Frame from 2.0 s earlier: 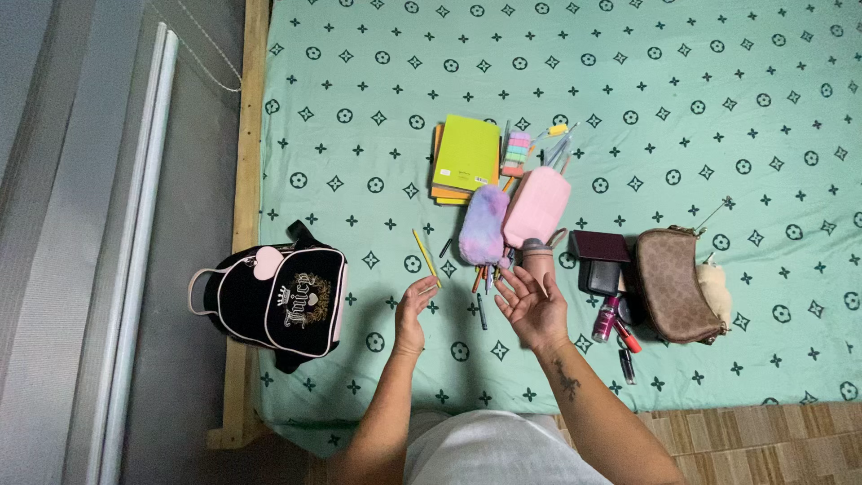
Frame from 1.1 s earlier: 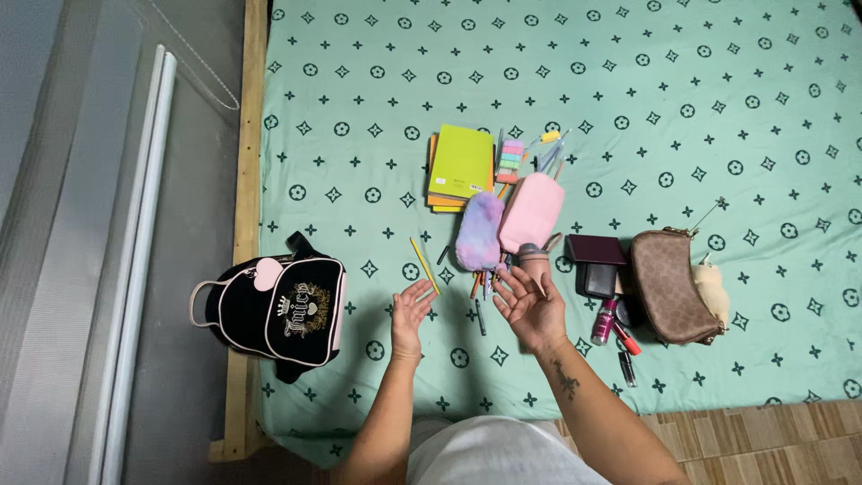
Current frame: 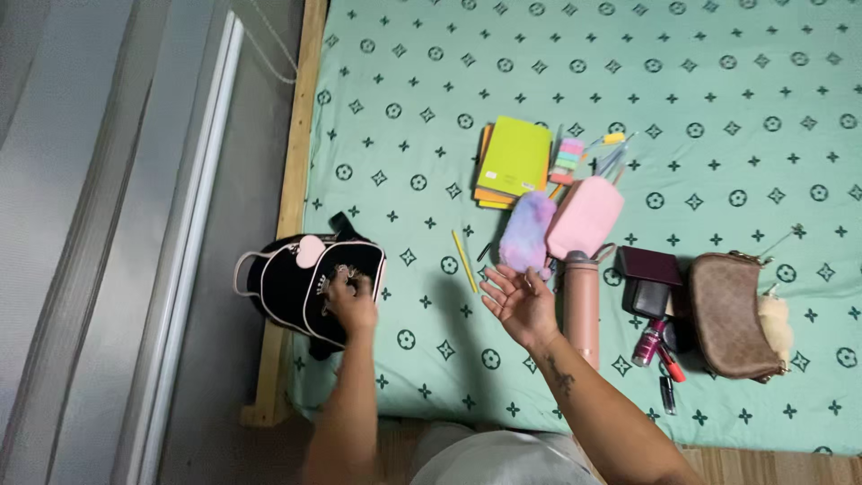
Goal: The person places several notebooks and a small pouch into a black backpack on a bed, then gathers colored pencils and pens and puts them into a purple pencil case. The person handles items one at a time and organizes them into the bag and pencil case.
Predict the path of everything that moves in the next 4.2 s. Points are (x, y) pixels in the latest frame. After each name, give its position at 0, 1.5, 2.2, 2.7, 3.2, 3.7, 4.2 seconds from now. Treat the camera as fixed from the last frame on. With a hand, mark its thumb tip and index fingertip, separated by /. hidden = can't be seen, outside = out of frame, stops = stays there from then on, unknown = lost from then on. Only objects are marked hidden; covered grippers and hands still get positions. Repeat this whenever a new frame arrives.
black backpack with pink trim: (315, 287) (400, 290) (386, 298) (409, 273) (427, 250) (423, 246) (429, 227)
left hand: (366, 279)/(344, 271) (451, 355)/(460, 339) (389, 305)/(333, 281) (386, 222)/(371, 221) (426, 214)/(409, 208) (414, 204)/(401, 197) (421, 206)/(402, 176)
right hand: (529, 266)/(498, 268) (469, 302)/(481, 268) (459, 325)/(445, 317) (491, 335)/(477, 330) (475, 336)/(451, 273) (490, 344)/(458, 321) (483, 317)/(461, 303)

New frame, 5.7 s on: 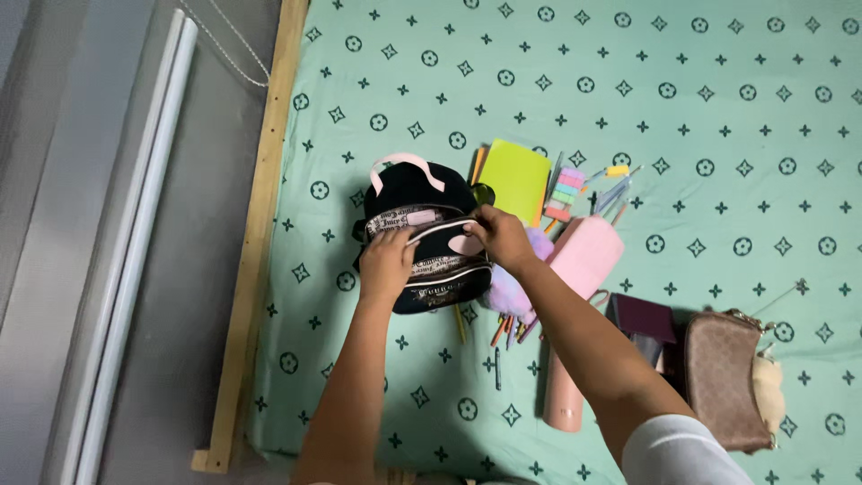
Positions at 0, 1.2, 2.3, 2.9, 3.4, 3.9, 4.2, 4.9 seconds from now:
black backpack with pink trim: (424, 238) (428, 245) (416, 270) (427, 295) (430, 282) (428, 280) (426, 277) (425, 267)
lime green notebook: (513, 179) (519, 189) (478, 210) (419, 291) (421, 278) (421, 278) (416, 267) (425, 255)
left hand: (414, 242)/(410, 228) (448, 329)/(452, 317) (430, 341)/(443, 324) (446, 340)/(439, 323) (439, 320)/(439, 321) (440, 333)/(444, 331) (426, 308)/(432, 273) (454, 311)/(447, 251)
right hand: (465, 227)/(474, 219) (516, 214)/(543, 201) (512, 221)/(517, 217) (456, 280)/(462, 265) (452, 265)/(449, 256) (451, 250)/(449, 242) (449, 264)/(443, 234) (519, 235)/(522, 226)

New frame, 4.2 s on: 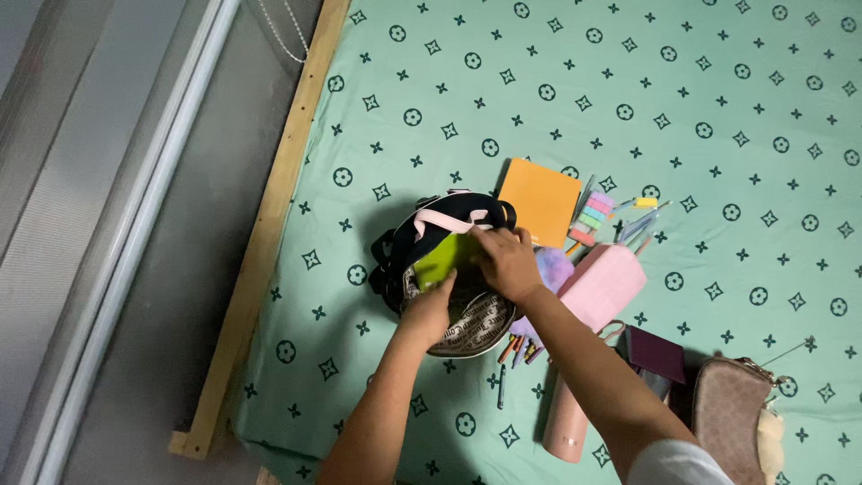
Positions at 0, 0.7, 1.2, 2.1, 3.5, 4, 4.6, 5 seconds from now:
lime green notebook: (443, 260) (453, 249) (455, 244) (452, 254) hidden hidden hidden hidden
orange notebook: (539, 202) (539, 202) (565, 173) (611, 150) (421, 273) (449, 259) (453, 254) (462, 247)
left hand: (443, 303)/(453, 270) (470, 310)/(472, 250) (489, 267)/(465, 241) (502, 276)/(481, 258) (511, 305)/(493, 278) (516, 303)/(492, 284) (490, 284)/(462, 255) (475, 310)/(471, 254)
right hand: (474, 262)/(472, 232) (540, 244)/(543, 237) (538, 241)/(572, 227) (631, 203)/(640, 182) (460, 255)/(454, 229) (501, 242)/(493, 231) (487, 291)/(473, 258) (495, 273)/(502, 251)

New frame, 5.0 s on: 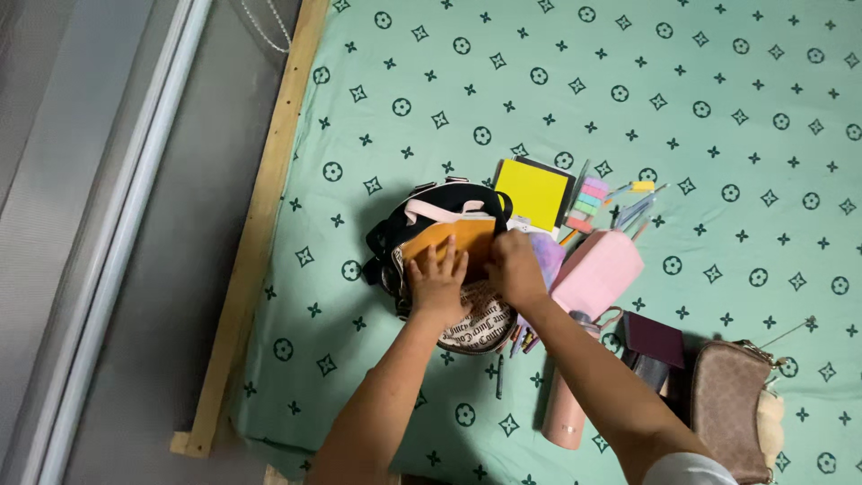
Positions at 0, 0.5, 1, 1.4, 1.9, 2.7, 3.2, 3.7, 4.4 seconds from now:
black backpack with pink trim: (444, 263) (443, 261) (446, 263) (443, 256) (441, 248) (443, 243) (442, 248) stops
yellow notebook: (532, 193) (532, 193) (532, 193) (532, 193) (532, 193) (532, 193) (536, 154) (556, 143) (418, 263)
left hand: (470, 308)/(463, 251) (467, 314)/(468, 254) (469, 319)/(467, 260) (465, 311)/(461, 263) (476, 305)/(468, 303) (520, 342)/(487, 280) (521, 349)/(488, 278) (516, 351)/(486, 281) (503, 341)/(486, 294)
right hand: (489, 270)/(495, 247) (498, 236)/(504, 198) (506, 225)/(531, 199) (481, 238)/(486, 188) (480, 317)/(478, 298) (531, 227)/(547, 218) (544, 216)/(549, 216) (593, 201)/(600, 193) (477, 259)/(474, 245)

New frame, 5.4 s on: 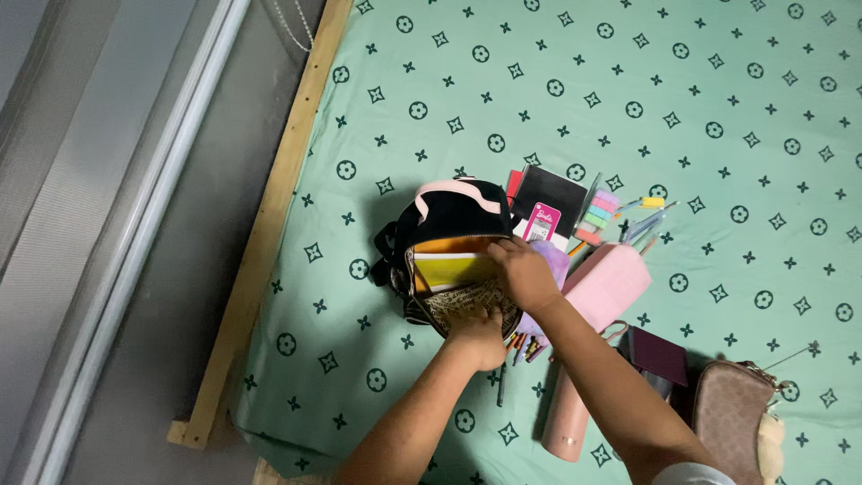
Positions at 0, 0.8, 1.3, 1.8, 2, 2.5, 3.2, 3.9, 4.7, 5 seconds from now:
yellow notebook: (454, 271) (455, 264) (451, 261) (461, 250) stops
black notebook with pink label: (548, 206) (548, 206) (548, 206) (548, 206) (548, 206) (559, 203) (563, 197) (502, 203) (457, 237) (463, 256)
left hand: (503, 347)/(493, 305) (499, 350)/(494, 307) (520, 353)/(496, 307) (516, 317)/(488, 280) (518, 316)/(489, 276) (523, 327)/(494, 277) (521, 328)/(488, 285) (515, 323)/(486, 298) (517, 347)/(487, 303) (514, 347)/(488, 306)
right hand: (500, 267)/(490, 253) (503, 266)/(490, 250) (494, 285)/(478, 257) (541, 257)/(541, 249) (566, 250)/(572, 240) (557, 244)/(568, 243) (571, 234)/(578, 228) (535, 243)/(547, 224) (483, 251)/(499, 239) (492, 246)/(500, 225)

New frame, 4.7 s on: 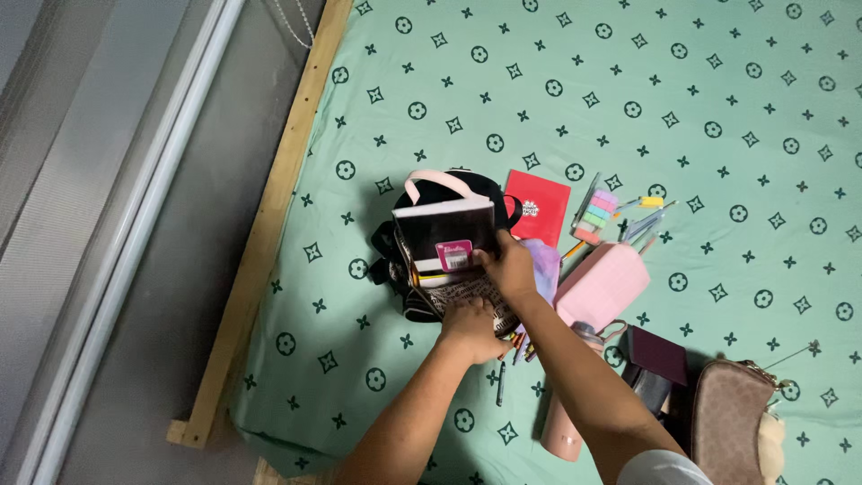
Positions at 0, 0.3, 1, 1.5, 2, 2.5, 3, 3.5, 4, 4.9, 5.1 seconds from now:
black backpack with pink trim: (447, 253) (450, 248) (448, 248) (451, 248) (454, 240) (451, 235) (451, 237) (452, 246) (452, 249) stops
black notebook with pink label: (447, 238) (452, 258) (452, 254) (459, 246) stops
red notebook: (536, 207) (536, 207) (536, 207) (536, 207) (536, 207) (544, 199) (543, 198) (589, 171) (464, 237) (459, 266) (460, 268)
left hand: (510, 348)/(482, 303) (507, 348)/(483, 306) (506, 351)/(485, 307) (503, 319)/(485, 297) (515, 308)/(488, 256) (524, 305)/(485, 247) (521, 302)/(487, 249) (521, 331)/(491, 270) (524, 344)/(494, 282) (524, 351)/(497, 298) (522, 351)/(497, 295)
right hand: (477, 252)/(493, 240) (486, 246)/(494, 226) (485, 266)/(470, 246) (489, 289)/(483, 278) (540, 242)/(539, 236) (542, 237)/(559, 227) (552, 228)/(555, 223) (606, 211)/(610, 200) (496, 244)/(494, 234) (487, 254)/(484, 238) (494, 254)/(487, 247)

